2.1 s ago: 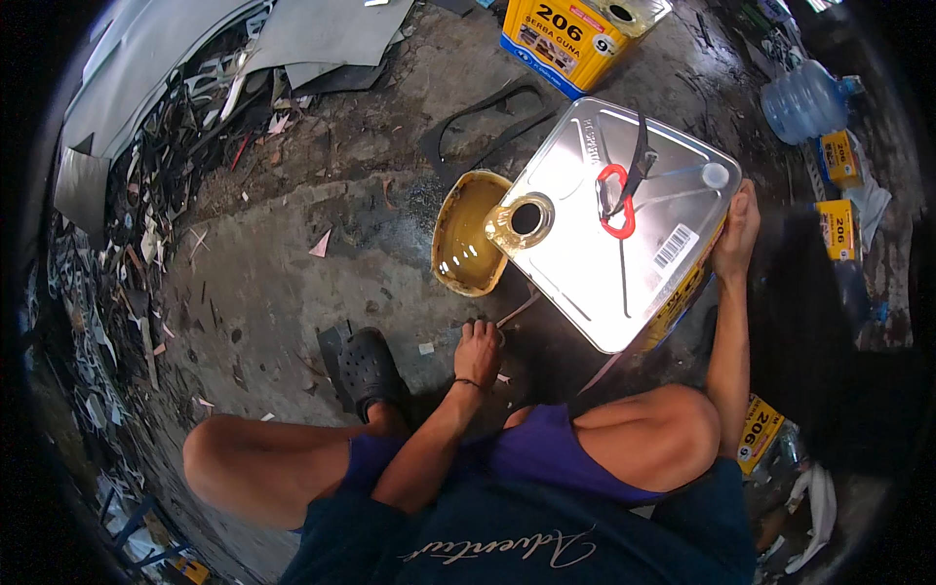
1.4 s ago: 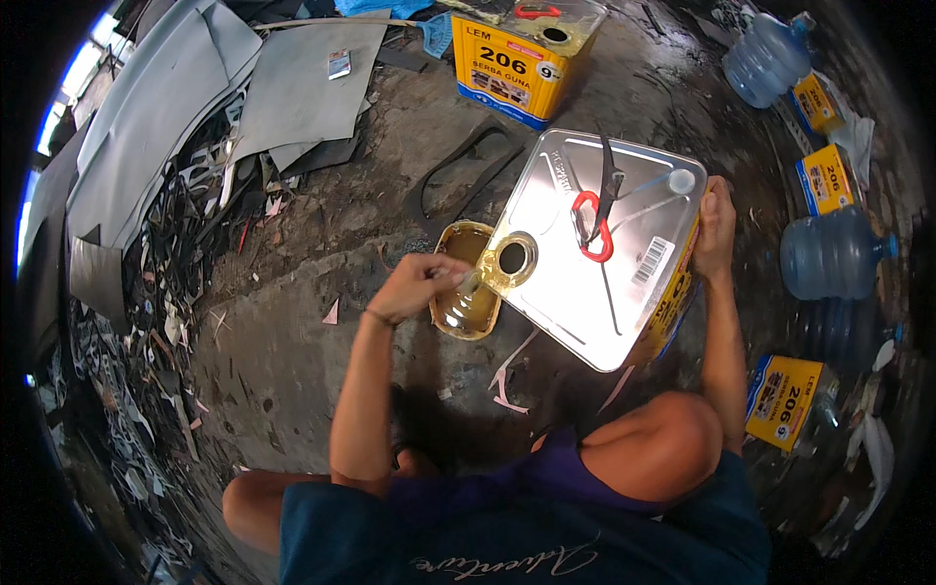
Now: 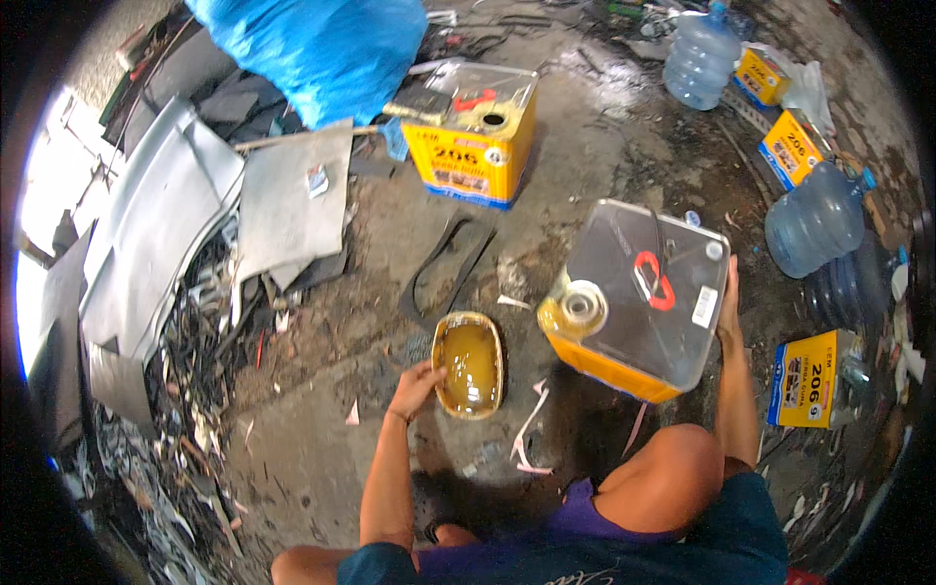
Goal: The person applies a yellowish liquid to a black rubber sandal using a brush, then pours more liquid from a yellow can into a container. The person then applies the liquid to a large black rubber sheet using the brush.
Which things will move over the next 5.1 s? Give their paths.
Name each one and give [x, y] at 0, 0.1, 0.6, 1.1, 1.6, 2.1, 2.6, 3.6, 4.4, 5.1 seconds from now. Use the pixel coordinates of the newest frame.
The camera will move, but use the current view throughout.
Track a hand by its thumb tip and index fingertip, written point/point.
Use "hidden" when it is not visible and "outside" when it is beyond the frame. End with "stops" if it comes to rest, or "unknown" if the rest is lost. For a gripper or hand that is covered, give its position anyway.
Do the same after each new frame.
large yellow glue can with silver top and red handle: [641, 300] [650, 304] [643, 325] stops
oval plastic glue container: [468, 366] [463, 365] [413, 396] [441, 419] hidden hidden hidden [862, 479] [861, 478] [869, 467]
left hand: [438, 372]/[438, 366] [434, 373]/[436, 361] [370, 407]/[378, 390] [240, 416]/[291, 404] unknown
right hand: [731, 258]/[703, 246] [737, 273]/[711, 262] [703, 383]/[679, 396] outside outside unknown

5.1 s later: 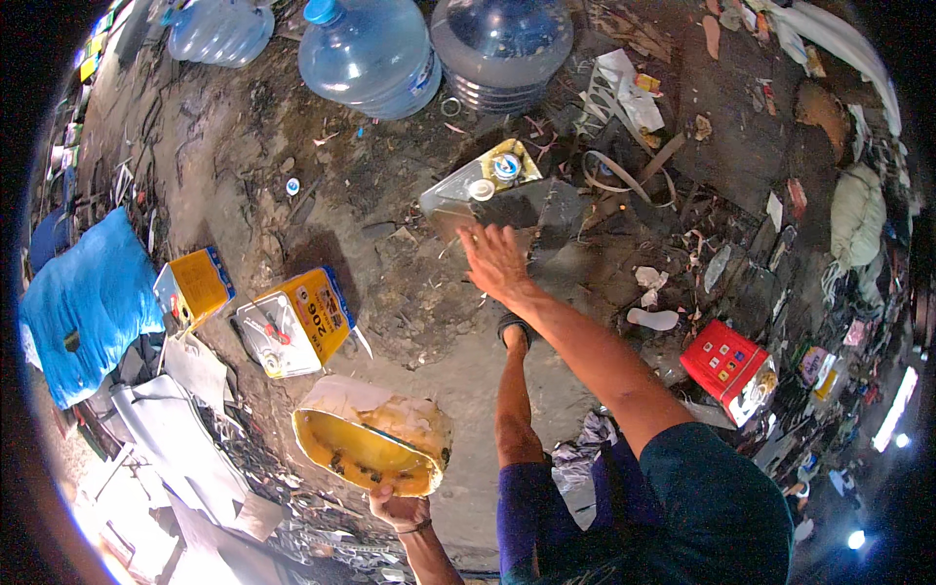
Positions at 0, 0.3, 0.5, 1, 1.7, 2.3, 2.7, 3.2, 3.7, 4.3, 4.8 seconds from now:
oval plastic glue container: [370, 439] [373, 440] [376, 437] [364, 429] [800, 180] [892, 227] [906, 239] [907, 284] [911, 333] [898, 373] [874, 421]
flat dark glue spreader: [559, 209] [559, 209] [549, 202] [633, 219] [774, 394] [749, 415] [767, 375] [839, 399] [887, 400] [875, 419] [845, 440]
left hand: [387, 488]/[368, 446] [387, 488]/[371, 444] [384, 486]/[377, 446] [370, 487]/[359, 443] [731, 280]/[694, 181] [878, 206]/[872, 190] [890, 223]/[889, 215] [898, 268]/[898, 261] [912, 317]/[908, 312] [901, 355]/[897, 353] [877, 402]/[873, 403]
right hand: [473, 264]/[463, 228] [514, 243]/[532, 205] [534, 232]/[534, 197] [635, 242]/[639, 200] [793, 404]/[791, 397] [760, 421]/[753, 423] [766, 395]/[763, 391] [850, 398]/[842, 402] [890, 404]/[888, 411] [880, 421]/[876, 426] [852, 438]/[850, 439]

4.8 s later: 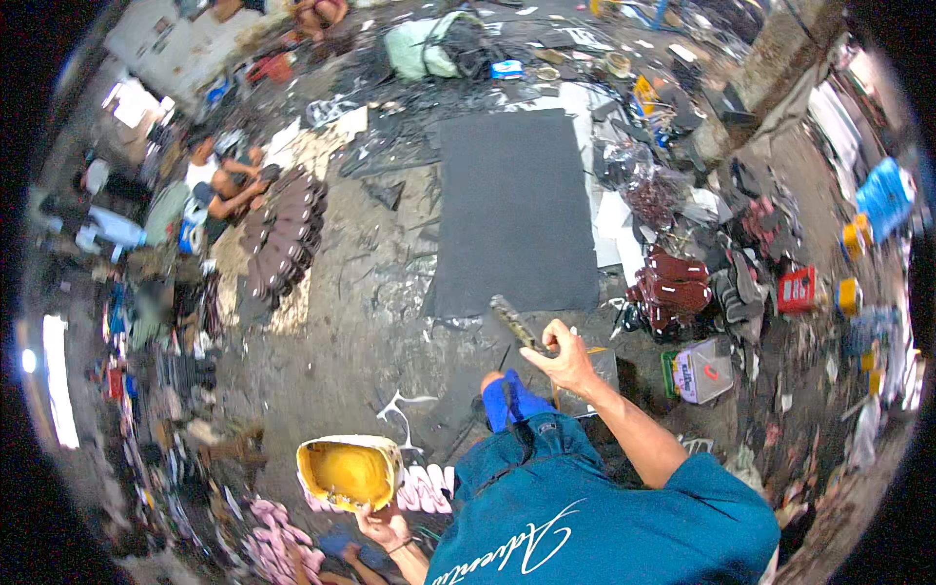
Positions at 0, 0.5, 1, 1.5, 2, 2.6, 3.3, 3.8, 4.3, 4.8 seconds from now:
oval plastic glue container: [348, 472] [343, 198] [439, 102] [489, 139] stops
flat dark glue spreader: [518, 326] [557, 258] [563, 196] [553, 164] [541, 185] [525, 157] [515, 143] [512, 123] [524, 135] [549, 165]
left hand: [364, 508]/[355, 487] [330, 252]/[335, 246] [417, 135]/[424, 132] [475, 161]/[479, 159] [467, 144]/[467, 146] [535, 146]/[534, 143] [523, 132]/[521, 132] [510, 106]/[512, 113] [510, 116]/[522, 123] [473, 135]/[474, 137]
right hand: [525, 354]/[549, 345] [567, 257]/[567, 269] [565, 198]/[563, 210] [554, 171]/[557, 175] [544, 194]/[547, 191] [525, 164]/[527, 166] [515, 152]/[517, 156] [531, 162]/[530, 167] [521, 145]/[529, 138] [557, 169]/[557, 169]

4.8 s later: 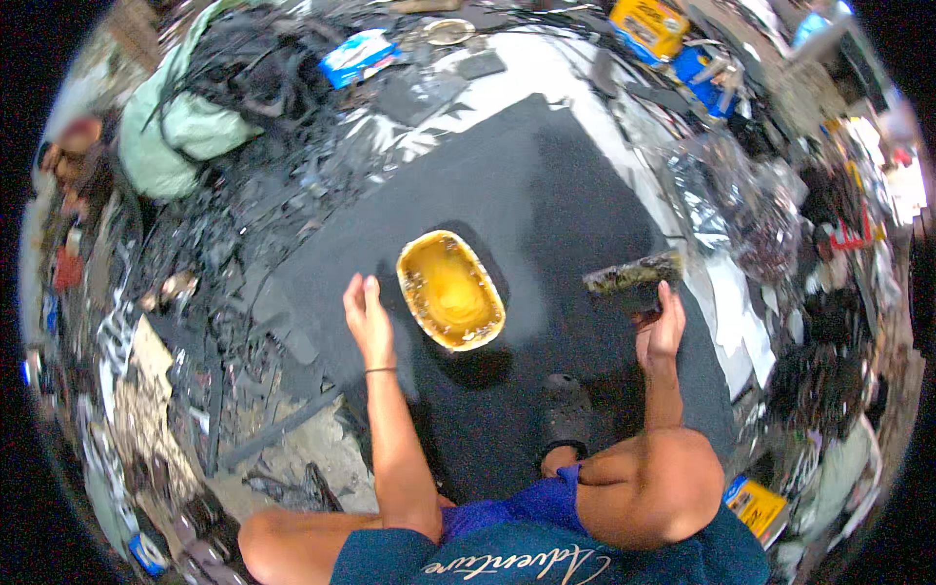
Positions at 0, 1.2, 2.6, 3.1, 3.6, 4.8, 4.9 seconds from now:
oval plastic glue container: [450, 290] [549, 195] [243, 203] [250, 436] [259, 444] hidden hidden
flat dark glue spreader: [633, 273] [641, 338] [605, 244] [573, 228] [546, 217] [741, 378] [699, 394]
left hand: [383, 275]/[383, 270] [514, 220]/[494, 190] [188, 259]/[225, 224] [252, 465]/[251, 451] [228, 456]/[224, 450] [416, 240]/[401, 207] [417, 242]/[406, 208]
right hand: [669, 284]/[658, 278] [654, 335]/[647, 329] [611, 256]/[602, 236] [595, 232]/[582, 211] [580, 230]/[558, 213] [746, 379]/[753, 385] [712, 391]/[719, 396]

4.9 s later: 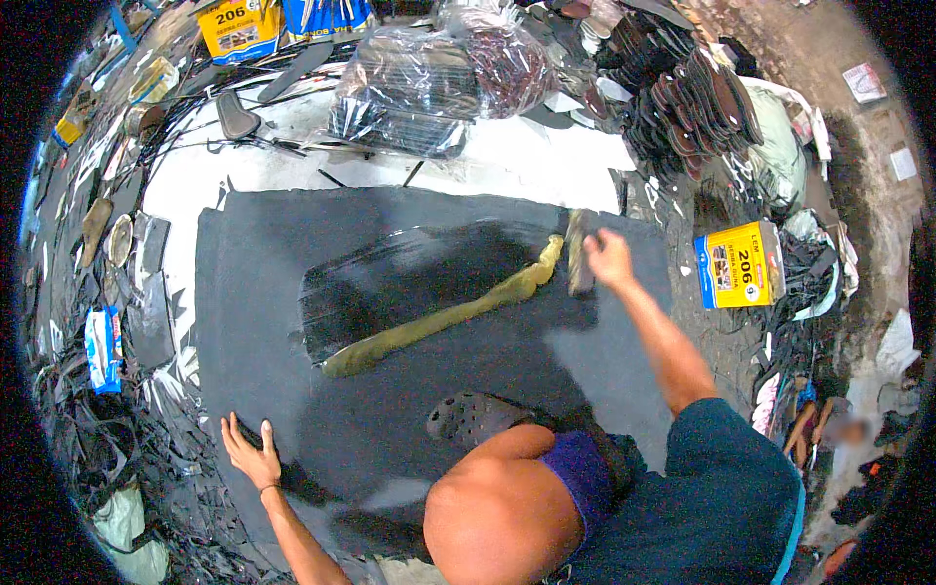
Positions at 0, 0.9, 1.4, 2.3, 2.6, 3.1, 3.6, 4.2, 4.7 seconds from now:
flat dark glue spreader: [581, 250] [380, 222] [274, 203] [472, 255] [559, 249] [539, 272] [298, 221] [389, 270] [371, 271]
left hand: [264, 423]/[230, 412] [276, 432]/[241, 423] [281, 431]/[248, 423] [269, 437]/[235, 428] [262, 436]/[231, 426] [265, 435]/[235, 426] [274, 435]/[241, 426] [272, 436]/[237, 426] [257, 435]/[220, 435]
right hand: [588, 237]/[600, 230] [376, 215]/[386, 211] [264, 193]/[275, 185] [491, 261]/[466, 274] [590, 251]/[574, 238] [540, 265]/[552, 257] [297, 211]/[307, 205] [408, 245]/[383, 258] [369, 267]/[373, 257]

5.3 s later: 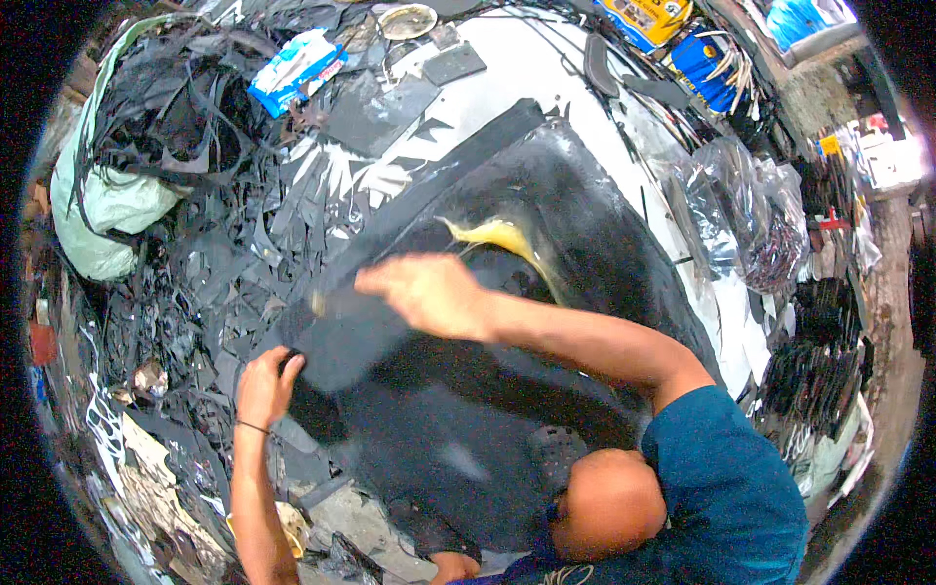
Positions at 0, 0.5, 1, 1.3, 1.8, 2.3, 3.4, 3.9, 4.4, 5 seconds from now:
flat dark glue spreader: [339, 297] [609, 357] [396, 252] [360, 282] [253, 472] [299, 358] [573, 232] [310, 362] [312, 404] [621, 335]
left hand: [297, 359]/[283, 361] [278, 385]/[273, 373] [292, 397]/[295, 408] [291, 395]/[298, 394] [311, 412]/[312, 406] [335, 409]/[329, 404] [379, 494]/[355, 481] [409, 497]/[400, 491] [428, 505]/[422, 507] [463, 523]/[459, 526]
right hand: [399, 276]/[376, 260] [627, 346]/[611, 331] [410, 264]/[397, 249] [385, 295]/[366, 276] [287, 443]/[258, 433] [303, 370]/[286, 370] [588, 237]/[587, 216] [326, 366]/[314, 352] [334, 395]/[319, 404] [659, 332]/[634, 324]

